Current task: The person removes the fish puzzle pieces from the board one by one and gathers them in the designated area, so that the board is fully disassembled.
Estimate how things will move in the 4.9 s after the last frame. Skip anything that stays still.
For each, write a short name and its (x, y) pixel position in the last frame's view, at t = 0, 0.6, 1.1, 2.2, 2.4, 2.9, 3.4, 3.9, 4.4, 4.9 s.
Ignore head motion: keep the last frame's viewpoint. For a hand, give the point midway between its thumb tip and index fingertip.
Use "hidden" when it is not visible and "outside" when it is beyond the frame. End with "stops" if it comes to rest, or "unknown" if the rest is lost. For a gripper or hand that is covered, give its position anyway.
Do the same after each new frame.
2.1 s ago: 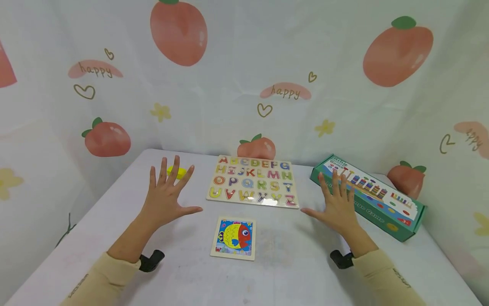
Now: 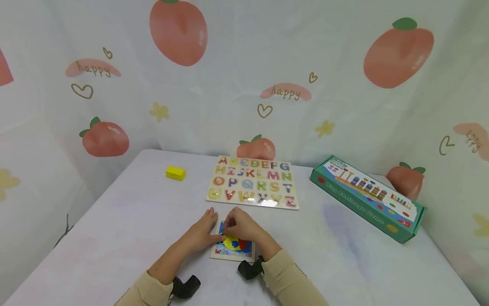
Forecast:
blue and yellow corner puzzle piece: (224, 227) (225, 228) (225, 228) (226, 226) (226, 225) (245, 224) (270, 225) (279, 226) stops
right hand: (221, 230) (220, 229) (220, 227) (221, 225) (223, 223) (243, 219) (268, 222) (276, 223) (276, 224) (266, 220)

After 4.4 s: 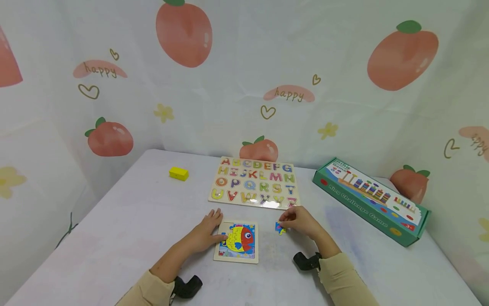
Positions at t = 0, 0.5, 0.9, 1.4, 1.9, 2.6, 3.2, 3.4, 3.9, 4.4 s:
fish back fin puzzle piece: (238, 229) (238, 229) (238, 229) (237, 229) (237, 229) (238, 229) (238, 228) (238, 228) (243, 226) (262, 224)
right hand: (278, 225) (268, 221) (248, 222) (235, 227) (235, 231) (235, 231) (236, 229) (237, 228) (243, 224) (262, 220)

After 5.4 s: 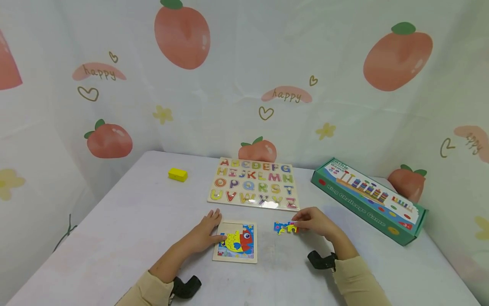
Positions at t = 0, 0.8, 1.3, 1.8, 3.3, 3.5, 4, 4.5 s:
right hand: (291, 225) (293, 228) (292, 228) (293, 228) (245, 228) (245, 229) stops

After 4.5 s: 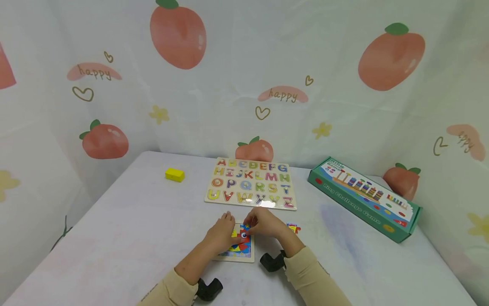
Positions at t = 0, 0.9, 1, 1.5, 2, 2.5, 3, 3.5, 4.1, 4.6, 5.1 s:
blue and red corner puzzle piece: (245, 230) (246, 231) (245, 231) (245, 230) (245, 230) (245, 229) (246, 227) (269, 225) (298, 227) (308, 229) (308, 229)
right hand: (242, 232) (242, 230) (241, 231) (240, 230) (239, 230) (241, 226) (244, 225) (268, 221) (297, 223) (307, 226) (307, 227)

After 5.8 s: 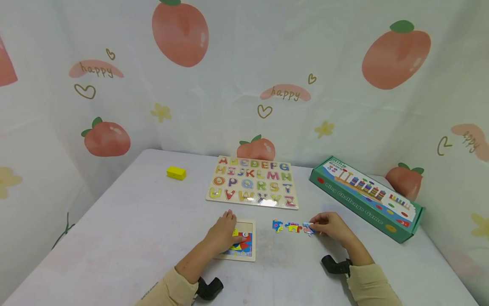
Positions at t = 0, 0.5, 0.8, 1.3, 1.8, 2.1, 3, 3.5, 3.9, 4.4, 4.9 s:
fish tail puzzle piece: hidden hidden hidden (223, 238) (223, 238) (223, 238) (224, 238) (224, 237) (224, 236) (224, 235) (243, 232)
left hand: (237, 230) (237, 230) (231, 227) (222, 235) stops
right hand: (308, 227) (308, 227) (309, 223) (289, 218) (253, 219) (234, 225) (226, 238) (226, 237) (226, 237) (225, 234) (242, 230)

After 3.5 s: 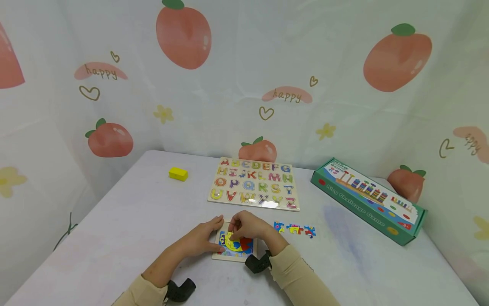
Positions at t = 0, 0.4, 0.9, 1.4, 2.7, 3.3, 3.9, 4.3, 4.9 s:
fish tail puzzle piece: (225, 238) (225, 237) (225, 236) (244, 233) (278, 241) stops
right hand: (227, 238) (228, 237) (226, 235) (244, 231) (277, 240) (278, 241) (279, 241) (277, 238) (242, 232)

